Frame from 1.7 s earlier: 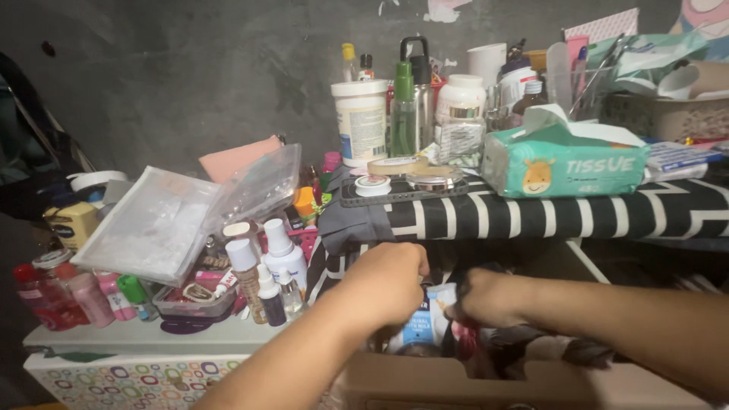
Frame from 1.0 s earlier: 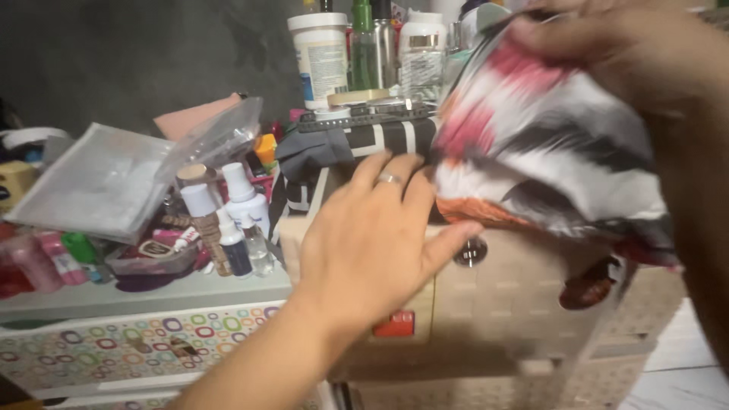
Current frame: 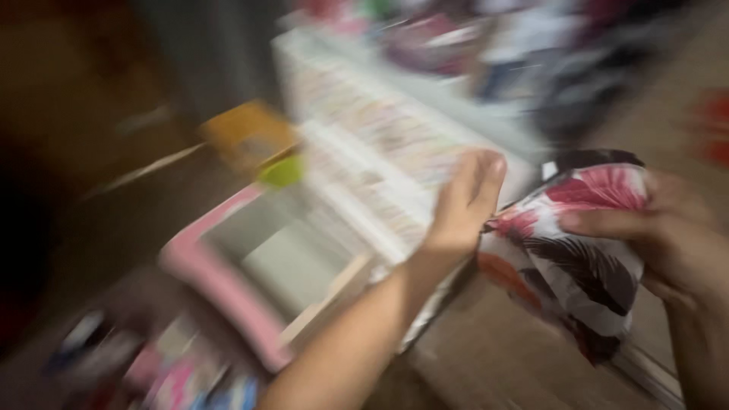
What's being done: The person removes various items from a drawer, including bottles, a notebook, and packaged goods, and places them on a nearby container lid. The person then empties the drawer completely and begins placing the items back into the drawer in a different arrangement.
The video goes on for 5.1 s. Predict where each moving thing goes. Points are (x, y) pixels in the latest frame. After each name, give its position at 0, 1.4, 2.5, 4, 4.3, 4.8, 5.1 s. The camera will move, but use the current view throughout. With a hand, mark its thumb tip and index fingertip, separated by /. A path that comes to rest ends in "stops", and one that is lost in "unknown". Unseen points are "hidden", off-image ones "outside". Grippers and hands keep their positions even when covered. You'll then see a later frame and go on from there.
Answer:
feather-print cloth: (569, 251) (332, 263) (186, 243) (171, 196) (207, 175) (264, 140) (284, 158)
grey plastic drawer with beige front: (285, 262) (279, 277) (174, 137) (115, 99) (108, 94) (87, 133) (11, 162)
left hand: (499, 171)/(494, 155) (271, 312)/(271, 308) (144, 264)/(143, 253) (62, 222)/(35, 234) (74, 212)/(44, 222) (60, 229)/(48, 230) (57, 245)/(42, 248)
right hand: (567, 219)/(563, 183) (332, 250)/(335, 260) (177, 275)/(154, 259) (143, 217)/(137, 207) (149, 258)/(127, 258) (262, 189)/(258, 183) (298, 156)/(279, 141)

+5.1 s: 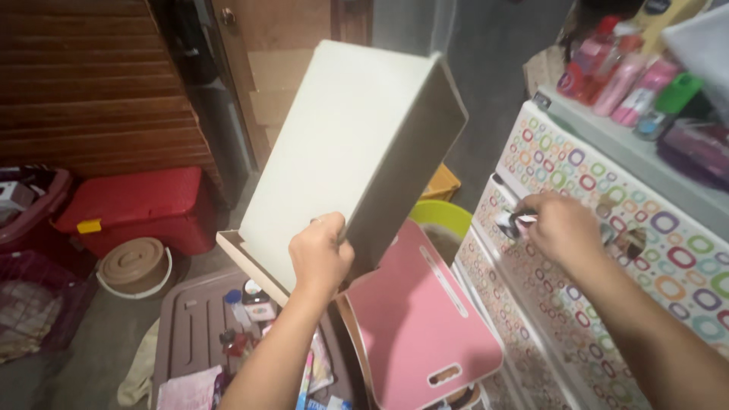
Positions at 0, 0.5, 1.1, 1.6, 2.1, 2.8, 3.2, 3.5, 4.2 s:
feather-print cloth: (515, 222) (518, 280) (479, 320) hidden hidden hidden hidden hidden hidden
grey plastic drawer with beige front: (347, 171) (424, 278) (395, 313) (387, 309) (410, 289) stops
purple sanitary pad pack: (250, 377) (250, 377) (250, 377) (250, 377) (250, 377) (250, 377) (250, 377) (212, 302) (196, 305)
purple sanitary pad pack: hidden (247, 331) (247, 331) (247, 331) (247, 331) (247, 331) (247, 331) (247, 331) (237, 291)
pink wet wipes pack: (318, 363) (318, 363) (318, 363) (318, 363) (318, 363) (318, 363) (280, 316) (253, 308) (338, 375)
left hand: (337, 236)/(332, 236) (382, 307)/(383, 297) (357, 353)/(356, 341) (352, 349)/(350, 345) (352, 336)/(345, 340) (284, 389)/(277, 384) (294, 368)/(281, 371) (245, 355)/(215, 358) (220, 369)/(215, 371)
right hand: (533, 224)/(515, 205) (531, 289)/(522, 271) (486, 327)/(487, 327) (468, 333)/(468, 338) (463, 272)/(463, 264) (341, 334)/(340, 321) (328, 353)/(335, 346) (292, 346)/(290, 321) (281, 333)/(282, 318)

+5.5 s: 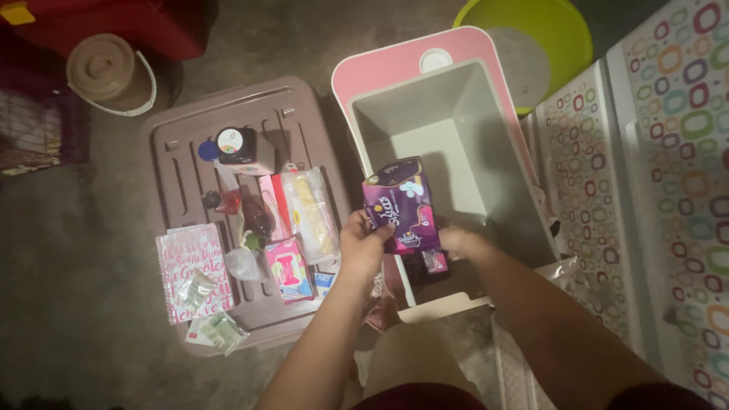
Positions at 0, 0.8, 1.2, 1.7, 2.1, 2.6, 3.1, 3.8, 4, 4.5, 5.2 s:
purple sanitary pad pack: (401, 207) (433, 212) (419, 238) (362, 162) stops
pink wet wipes pack: (289, 269) (289, 269) (289, 269) (289, 269) (289, 269) (258, 182) (256, 172) (417, 88) (424, 140) (412, 164) (377, 140)
left hand: (390, 225)/(383, 214) (379, 213)/(369, 206) (384, 234)/(383, 216) (380, 221)/(376, 211) (314, 210)/(303, 199) (259, 225)/(253, 214) (270, 228)/(270, 223) (348, 157)/(352, 153) (357, 160)/(359, 148) (363, 170)/(362, 153) (327, 153)/(327, 143)
right hand: (422, 241)/(420, 231) (435, 195)/(433, 187) (420, 240)/(424, 241) (448, 230)/(457, 221) (341, 168)/(338, 144) (292, 199)/(305, 202) (289, 187)/(300, 184) (466, 119)/(479, 90) (457, 151)/(460, 141) (438, 177)/(441, 173) (417, 108)/(421, 109)

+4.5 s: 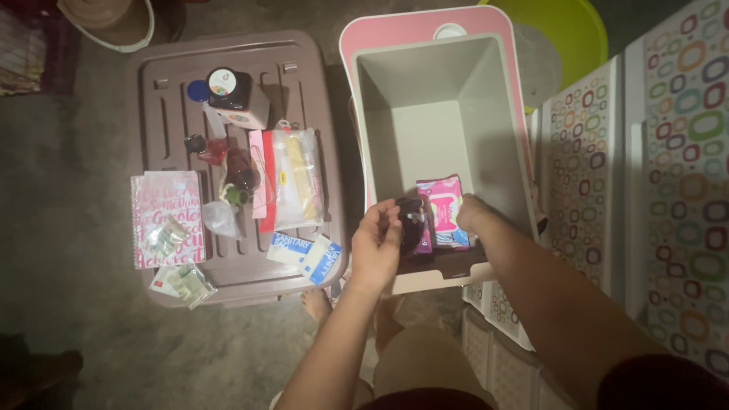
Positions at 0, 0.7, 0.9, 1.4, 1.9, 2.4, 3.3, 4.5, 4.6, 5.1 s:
pink wet wipes pack: (444, 212) (427, 204) stops
blue and white sanitary bag packets: (305, 255) (305, 255) (305, 255) (305, 255) (287, 224) (294, 230) (445, 191) (387, 260) (382, 267) (382, 267)
left hand: (396, 223)/(393, 204) (352, 202)/(352, 190) (315, 213)/(318, 210) (314, 247)/(304, 238) (313, 232)/(302, 216) (314, 245)/(303, 224) (361, 227)/(352, 206) (276, 240)/(269, 216) (245, 247)/(235, 226) (170, 289)/(150, 277)
right hand: (462, 217)/(464, 211) (449, 152)/(452, 152) (370, 140)/(359, 139) (361, 230)/(377, 241) (357, 239)/(374, 222) (344, 242)/(340, 227) (450, 192)/(457, 187) (325, 144)/(316, 124) (285, 167)/(280, 156) (228, 264)/(237, 256)

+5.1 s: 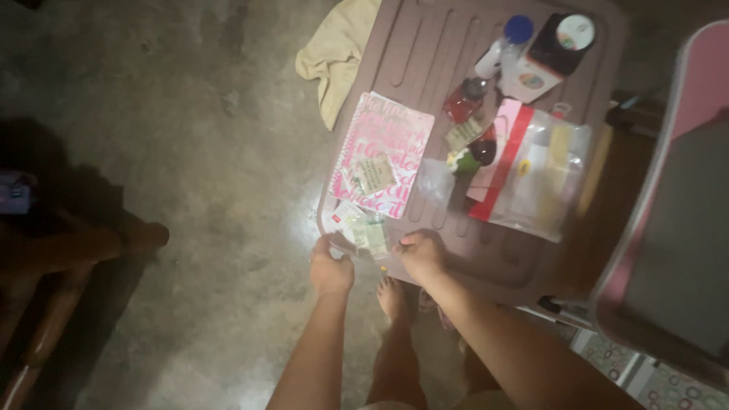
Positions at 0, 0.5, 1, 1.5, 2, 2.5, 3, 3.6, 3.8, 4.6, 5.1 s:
clear sachets with white card: (362, 229) (371, 230) (360, 217) (346, 229) (429, 260) (668, 354) outside (632, 302) (628, 311) (632, 336) (658, 343)
left hand: (345, 253)/(331, 234) (361, 234)/(338, 200) (356, 233)/(340, 210) (342, 236)/(340, 237) (411, 254)/(415, 250) (648, 336)/(625, 305) (618, 304)/(600, 287) (601, 302)/(597, 291) (601, 301)/(595, 289) (609, 307)/(596, 293) (591, 303)/(579, 289)
right hand: (395, 248)/(405, 243) (384, 254)/(397, 257) (396, 193)/(400, 162) (395, 184)/(395, 164) (439, 273)/(448, 239) (675, 356)/(658, 326) outside (626, 319)/(630, 311) (636, 322)/(632, 318) (650, 315)/(649, 314) (617, 309)/(617, 312)

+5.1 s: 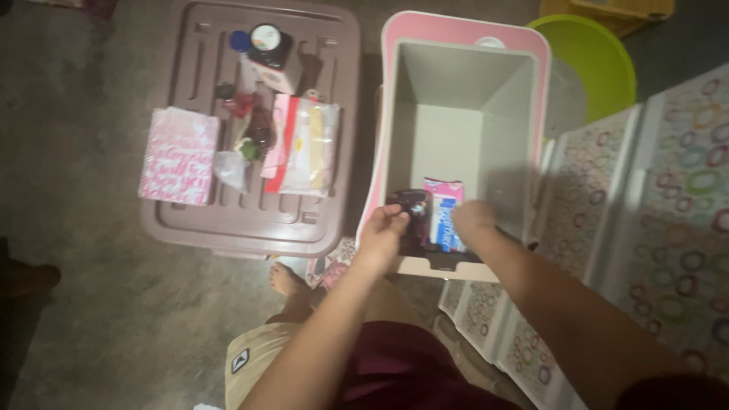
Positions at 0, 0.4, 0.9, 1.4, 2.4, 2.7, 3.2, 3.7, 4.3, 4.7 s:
grey plastic drawer with beige front: (465, 157) (465, 157) (465, 157) (465, 157) (465, 157) (465, 157) (465, 157) (465, 157) (476, 210) (485, 209)
pink lettered spiral notebook stack: (180, 157) (180, 157) (180, 157) (180, 154) (199, 199) (228, 205) (313, 238) (536, 201) (449, 178) (442, 173)
left hand: (405, 216)/(401, 208) (396, 199)/(394, 190) (280, 166)/(277, 154) (179, 171)/(150, 155) (174, 227)/(174, 220) (182, 231)/(182, 211) (259, 222)/(276, 205) (437, 253)/(407, 231) (411, 254)/(407, 250) (416, 241)/(410, 246)
right hand: (463, 216)/(465, 218) (440, 167)/(442, 169) (278, 145)/(279, 141) (245, 200)/(244, 192) (212, 222)/(217, 212) (238, 230)/(244, 219) (325, 271)/(322, 238) (539, 220)/(540, 195) (438, 189)/(432, 186) (434, 182)/(425, 183)

